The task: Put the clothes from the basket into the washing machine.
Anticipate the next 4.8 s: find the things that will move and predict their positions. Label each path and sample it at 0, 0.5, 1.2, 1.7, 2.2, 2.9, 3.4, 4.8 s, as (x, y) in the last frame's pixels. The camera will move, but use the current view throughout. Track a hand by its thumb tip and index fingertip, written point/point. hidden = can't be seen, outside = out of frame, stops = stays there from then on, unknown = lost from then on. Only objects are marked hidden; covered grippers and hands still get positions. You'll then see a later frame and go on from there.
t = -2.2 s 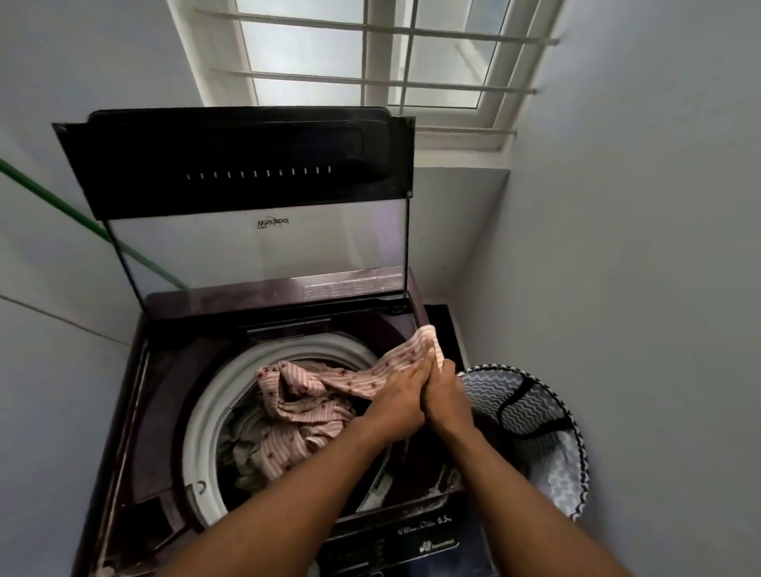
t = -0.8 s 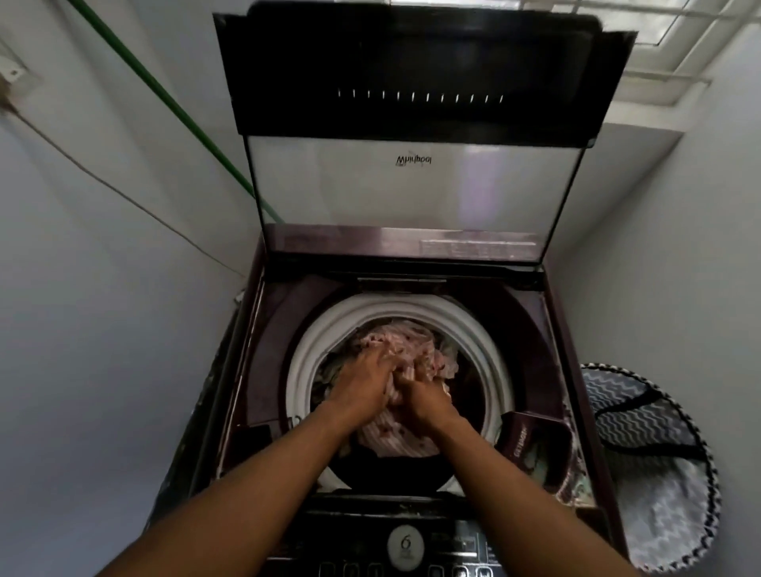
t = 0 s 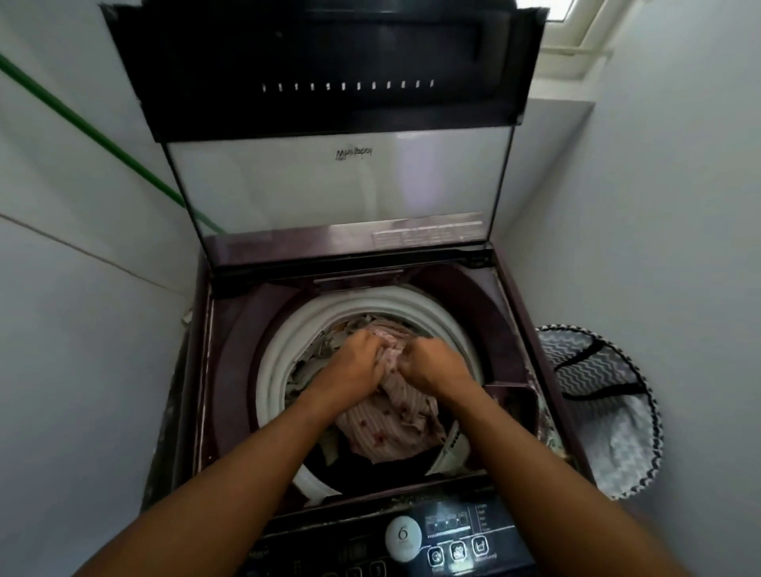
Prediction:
pink striped garment: (388, 404) (399, 350) stops
small beige cloth: hidden hidden (568, 395) (523, 403) (536, 405) (628, 347) (565, 317) (388, 352)
left hand: (388, 357)/(391, 344) (531, 335)/(543, 320) (560, 370)/(552, 375) (522, 392)/(514, 384) (542, 389)/(531, 383) (613, 346)/(608, 307) (570, 309)/(540, 266) (374, 381)/(367, 350)
right hand: (401, 360)/(410, 364) (577, 338)/(573, 332) (566, 415)/(574, 421) (527, 407)/(532, 411) (525, 391)/(522, 394) (632, 331)/(645, 337) (565, 283)/(567, 274) (432, 379)/(436, 338)

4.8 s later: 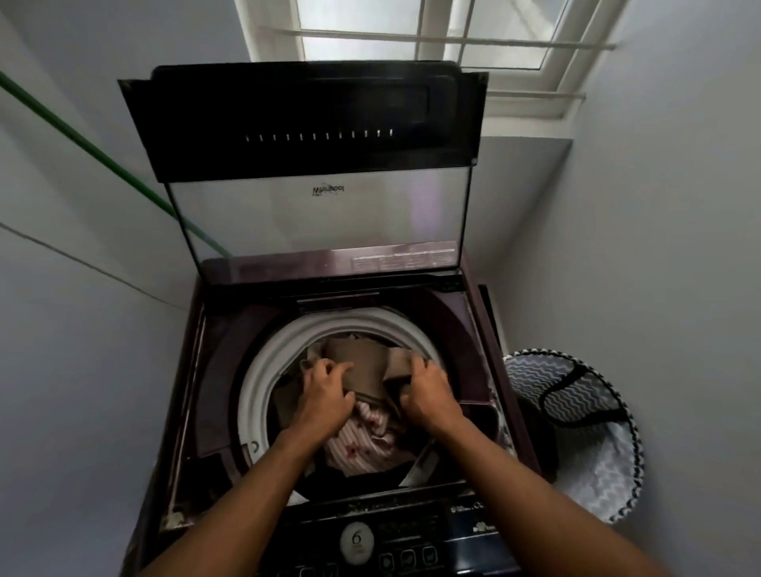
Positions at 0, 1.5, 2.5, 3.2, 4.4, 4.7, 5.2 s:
small beige cloth: (363, 366) (356, 386) stops
large khaki-brown garment: (537, 440) (537, 440) (509, 442) (514, 442) (537, 337) (422, 335) (445, 367)
left hand: (352, 394)/(348, 365) (484, 346)/(500, 334) (524, 407)/(516, 404) (527, 410)/(515, 396) (500, 267)/(519, 254) (371, 226)/(379, 192) (353, 355)/(381, 347)
right hand: (407, 395)/(414, 357) (517, 347)/(512, 349) (527, 415)/(529, 422) (539, 397)/(539, 402) (513, 293)/(501, 305) (391, 258)/(380, 276) (383, 389)/(376, 374)

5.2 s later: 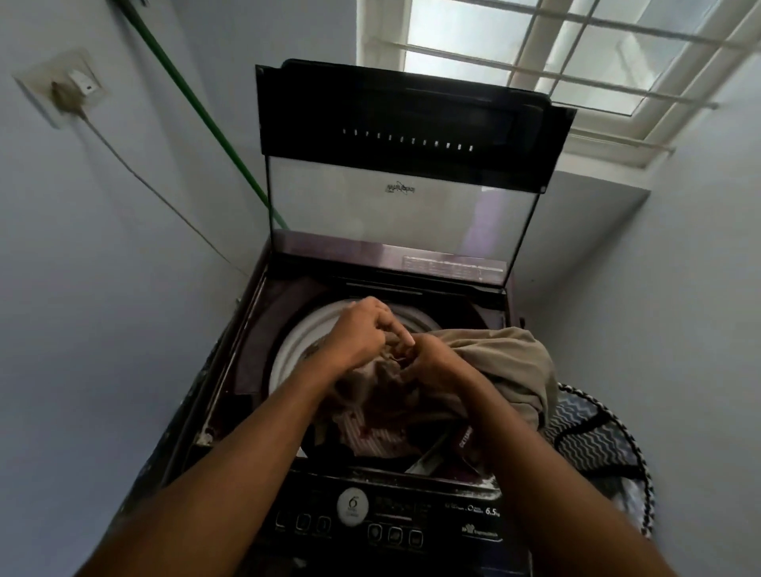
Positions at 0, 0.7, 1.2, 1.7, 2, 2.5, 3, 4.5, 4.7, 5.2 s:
large khaki-brown garment: (464, 371) (435, 350) (417, 347) (413, 361) (431, 377) (435, 389) (421, 375) (441, 373) (455, 377) (445, 369)
left hand: (383, 338)/(409, 337) (504, 383)/(536, 343) (495, 377)/(532, 349) (453, 342)/(454, 290) (359, 345)/(352, 305) (386, 385)/(384, 341) (515, 415)/(527, 349) (346, 385)/(355, 363) (371, 360)/(373, 350) (499, 413)/(528, 364)
right hand: (401, 378)/(398, 363) (501, 362)/(521, 360) (511, 360)/(528, 364) (457, 313)/(461, 307) (353, 329)/(365, 315) (385, 370)/(401, 336) (497, 393)/(537, 364) (348, 386)/(346, 372) (383, 375)/(372, 358) (496, 382)/(554, 362)

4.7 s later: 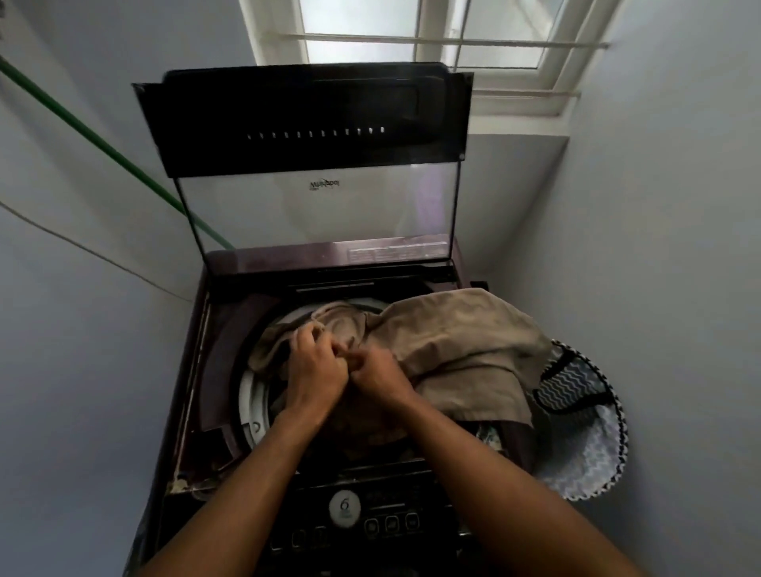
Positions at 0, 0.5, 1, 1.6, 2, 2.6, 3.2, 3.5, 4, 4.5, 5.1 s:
large khaki-brown garment: (416, 357) (425, 349) (421, 347) (332, 341) (307, 373) (335, 377) (331, 379) (323, 382) (331, 383) (338, 382) (340, 382)
left hand: (334, 361)/(334, 350) (468, 379)/(486, 326) (468, 370)/(480, 335) (311, 375)/(314, 334) (307, 381)/(285, 344) (338, 390)/(324, 354) (328, 404)/(315, 368) (325, 401)/(306, 367) (341, 415)/(341, 361) (351, 405)/(351, 359) (357, 404)/(354, 355)
right hand: (348, 372)/(335, 358) (459, 351)/(509, 318) (463, 350)/(482, 331) (312, 375)/(314, 341) (334, 368)/(344, 333) (360, 385)/(383, 356) (357, 388)/(377, 368) (351, 389)/(368, 360) (352, 378)/(381, 373) (367, 380)/(384, 369) (368, 376)/(389, 363)

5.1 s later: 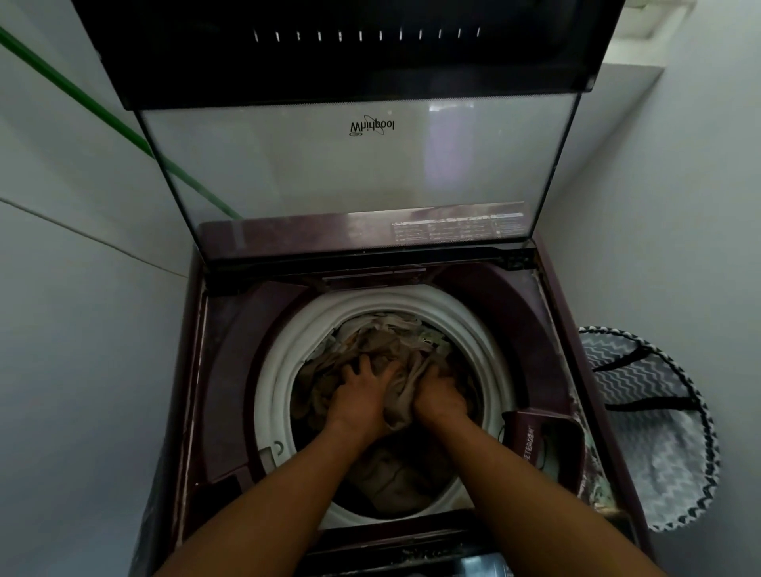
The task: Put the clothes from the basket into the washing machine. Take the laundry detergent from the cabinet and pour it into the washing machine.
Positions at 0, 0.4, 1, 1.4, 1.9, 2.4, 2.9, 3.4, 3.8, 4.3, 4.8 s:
large khaki-brown garment: (392, 404) (389, 412) (397, 453) (380, 480) (380, 480) (380, 480) hidden hidden hidden hidden hidden
left hand: (405, 420)/(398, 357) (391, 445)/(389, 369) (395, 411)/(381, 381) (371, 373)/(373, 353) (352, 352)/(338, 327) unknown
right hand: (415, 382)/(437, 363) (411, 394)/(435, 370) (402, 394)/(409, 373) (418, 368)/(417, 360) (383, 326)/(389, 313) outside unknown

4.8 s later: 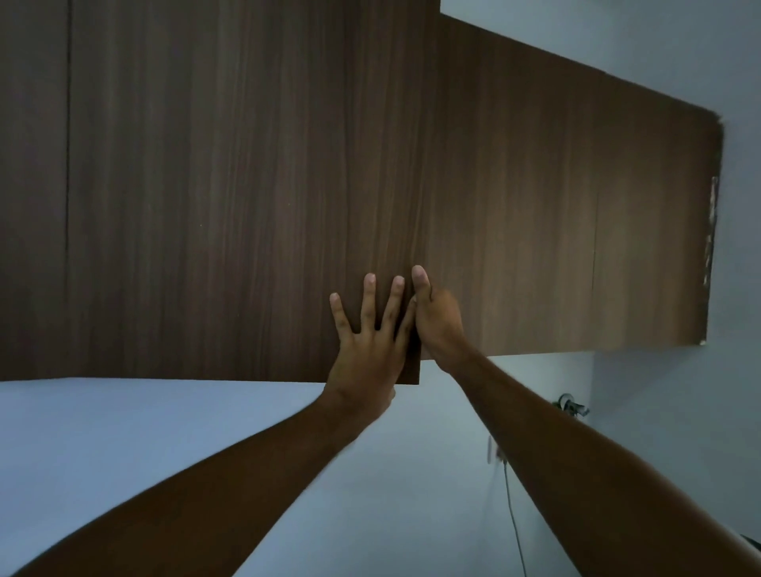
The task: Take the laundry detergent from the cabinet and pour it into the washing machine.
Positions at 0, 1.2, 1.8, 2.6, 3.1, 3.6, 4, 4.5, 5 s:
wooden cabinet door: (250, 190) (75, 79) outside outside outside stops
colorful detergent packet: hidden hidden hidden (151, 285) (151, 285) (151, 285) (151, 285) (161, 270) (173, 278)
left hand: (402, 379)/(410, 294) (342, 446)/(260, 297) outside unknown
right hand: (416, 269)/(400, 295) (249, 258)/(277, 313) unknown

